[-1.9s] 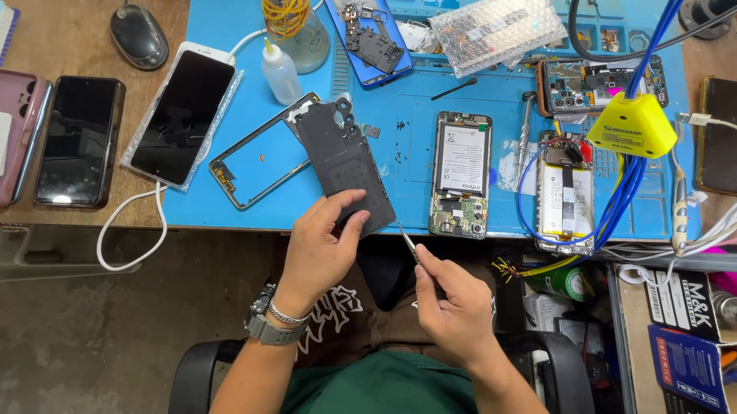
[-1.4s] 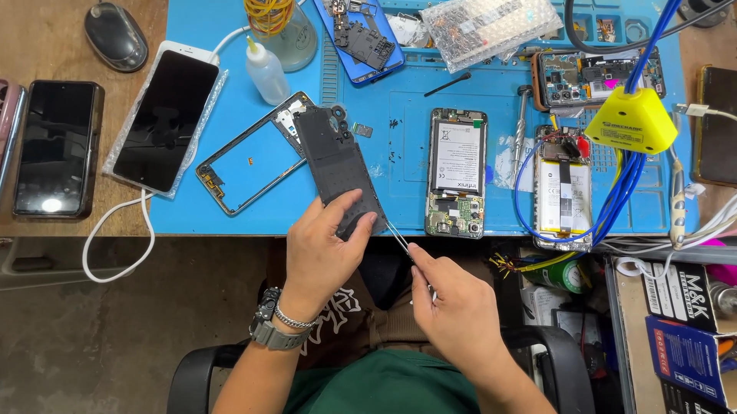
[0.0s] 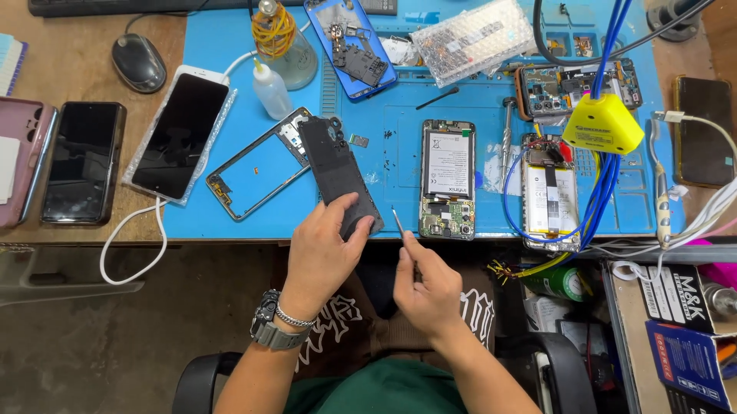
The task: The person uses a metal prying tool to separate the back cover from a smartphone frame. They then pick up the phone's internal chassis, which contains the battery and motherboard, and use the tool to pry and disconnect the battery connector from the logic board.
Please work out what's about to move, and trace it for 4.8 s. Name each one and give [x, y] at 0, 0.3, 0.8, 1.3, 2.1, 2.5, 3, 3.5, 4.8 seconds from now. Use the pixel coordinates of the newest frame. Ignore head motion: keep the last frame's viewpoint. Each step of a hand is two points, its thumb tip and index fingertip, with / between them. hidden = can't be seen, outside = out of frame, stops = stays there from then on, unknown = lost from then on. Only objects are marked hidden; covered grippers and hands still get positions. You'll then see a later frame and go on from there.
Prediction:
metal tweezers prying tool: [404, 236] [396, 239] [387, 228] [392, 232] [394, 236] [392, 235] stops
right hand: [405, 252]/[400, 236] [413, 264]/[399, 240] [399, 248]/[389, 228] [413, 254]/[396, 237] [415, 261]/[398, 241] [414, 259]/[397, 240] [408, 252]/[393, 233] [404, 250]/[393, 231] [395, 252]/[389, 234]

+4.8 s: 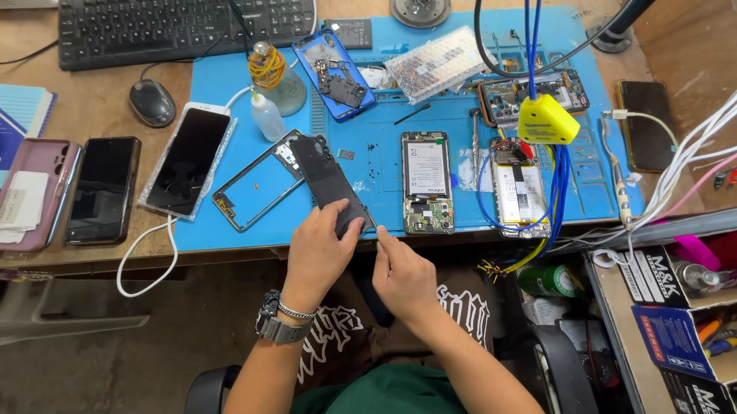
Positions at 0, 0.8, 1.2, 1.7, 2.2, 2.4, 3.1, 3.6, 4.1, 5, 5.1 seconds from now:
black phone back cover: [330, 186] [329, 183] [328, 184] [329, 183] [326, 198] [324, 201] [340, 206] [342, 215] [341, 215] stops
metal tweezers prying tool: [377, 228] [374, 217] [373, 222] [369, 215] [375, 232] [373, 226] [376, 213] [387, 247] [379, 235] [384, 245] [384, 245]
left hand: [361, 221]/[347, 203] [357, 218]/[346, 203] [357, 218]/[345, 201] [358, 221]/[344, 200] [363, 238]/[345, 213] [362, 238]/[346, 215] [358, 245]/[360, 224] [369, 243]/[354, 215] stops
right hand: [383, 246]/[377, 231] [383, 234]/[373, 221] [386, 243]/[377, 229] [380, 238]/[373, 218] [389, 255]/[380, 236] [389, 249]/[377, 230] [388, 234]/[379, 217] [402, 277]/[393, 249] [388, 260]/[383, 237] [398, 280]/[391, 246] [396, 280]/[390, 246]

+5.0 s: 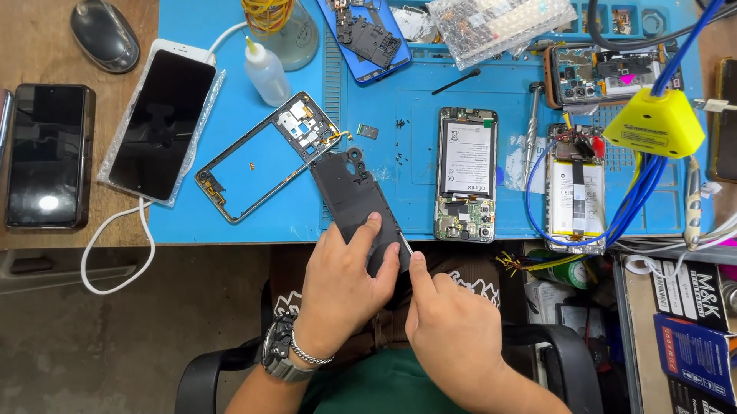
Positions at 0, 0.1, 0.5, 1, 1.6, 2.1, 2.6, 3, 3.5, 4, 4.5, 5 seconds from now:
metal tweezers prying tool: [410, 251] [409, 250] [408, 239] [411, 243] [421, 240] [411, 237] [403, 225] [405, 226] [410, 232] [403, 224] stops
right hand: [423, 294]/[418, 255] [420, 293]/[417, 254] [423, 267]/[414, 241] [417, 266]/[411, 247] [432, 268]/[427, 245] [427, 261]/[412, 241] [417, 255]/[407, 230] [416, 250]/[408, 229] [424, 262]/[416, 234] [410, 259]/[408, 228] [411, 243]/[409, 222] [414, 255]/[405, 227]

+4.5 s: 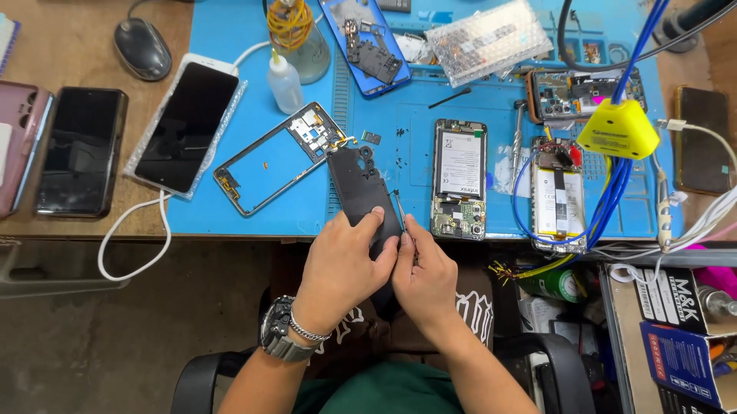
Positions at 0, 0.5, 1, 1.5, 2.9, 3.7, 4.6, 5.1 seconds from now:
metal tweezers prying tool: [402, 217] [400, 218] [394, 203] [438, 211] [395, 202] [395, 203] [401, 197] [455, 263]
left hand: [392, 240]/[381, 212] [393, 241]/[378, 209] [391, 237]/[378, 208] [395, 241]/[379, 210] [391, 237]/[378, 207] [392, 239]/[380, 210] [394, 240]/[384, 213] [354, 242]/[368, 237]
right hand: [408, 236]/[406, 217] [411, 248]/[402, 223] [404, 233]/[400, 208] [436, 237]/[443, 216] [409, 236]/[397, 208] [408, 239]/[400, 208] [409, 228]/[403, 207] [458, 282]/[452, 267]

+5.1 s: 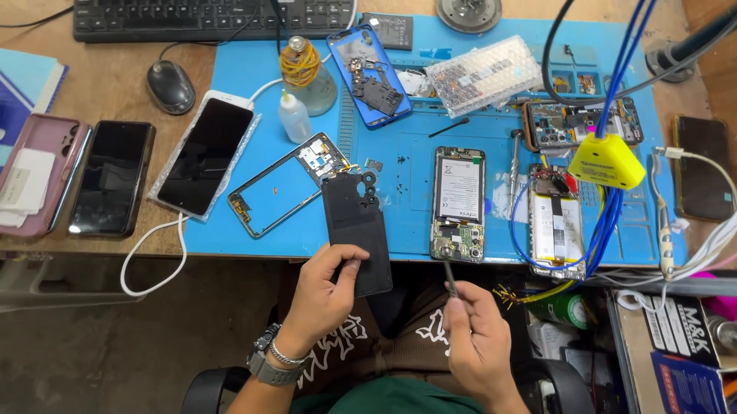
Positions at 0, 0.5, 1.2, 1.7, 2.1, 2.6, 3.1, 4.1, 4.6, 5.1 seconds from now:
black phone back cover: [357, 235] [344, 232] [341, 231] [341, 231] [341, 231] [343, 230] [319, 236] [367, 275] [381, 275] [406, 291]
metal tweezers prying tool: [451, 285] [433, 304] [425, 294] [423, 290] hidden hidden hidden hidden hidden hidden
left hand: [354, 263]/[368, 259] [350, 255]/[351, 245] [333, 274]/[319, 256] [312, 280]/[303, 272] [335, 310]/[332, 302] [329, 282]/[333, 285] [302, 289]/[307, 294] [315, 302]/[317, 319] [334, 310]/[332, 327] [282, 226]/[277, 208]
right hand: [454, 304]/[449, 289] [436, 314]/[430, 306] [425, 299]/[418, 293] [418, 292]/[415, 297] [418, 299]/[409, 302] [422, 296]/[420, 304] [401, 289]/[412, 307] [414, 293]/[411, 297] [418, 330]/[409, 296] [405, 319]/[395, 307]

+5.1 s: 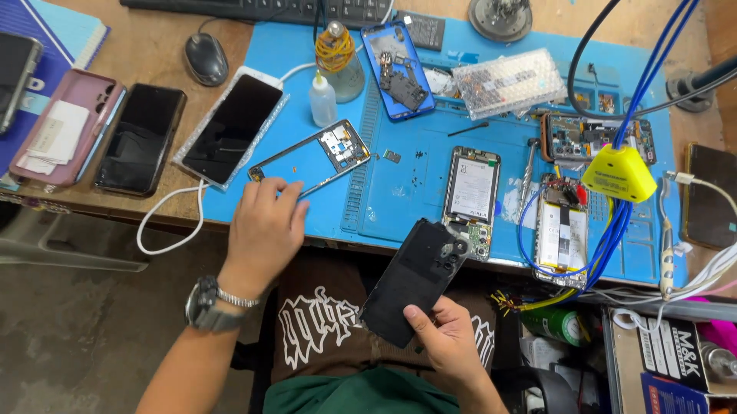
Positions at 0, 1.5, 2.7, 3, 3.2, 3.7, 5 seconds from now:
black phone back cover: [413, 282] [319, 197] stops
metal tweezers prying tool: hidden hidden hidden hidden hidden [414, 306] [384, 284]
hollow phone mid-frame: [309, 164] [281, 206] [368, 227] [341, 218] [341, 218] [351, 219] [383, 245]
left hand: [302, 205]/[300, 187] [258, 243]/[262, 250] [345, 263]/[352, 262] [348, 260]/[354, 260] [350, 260]/[353, 258] [356, 265]/[360, 263] [383, 297]/[378, 273]
right hand: [410, 308]/[401, 296] [319, 203]/[343, 223] [416, 288]/[411, 277] [407, 320]/[406, 313] [404, 328]/[403, 320] [417, 319]/[418, 298] [401, 303]/[390, 276]

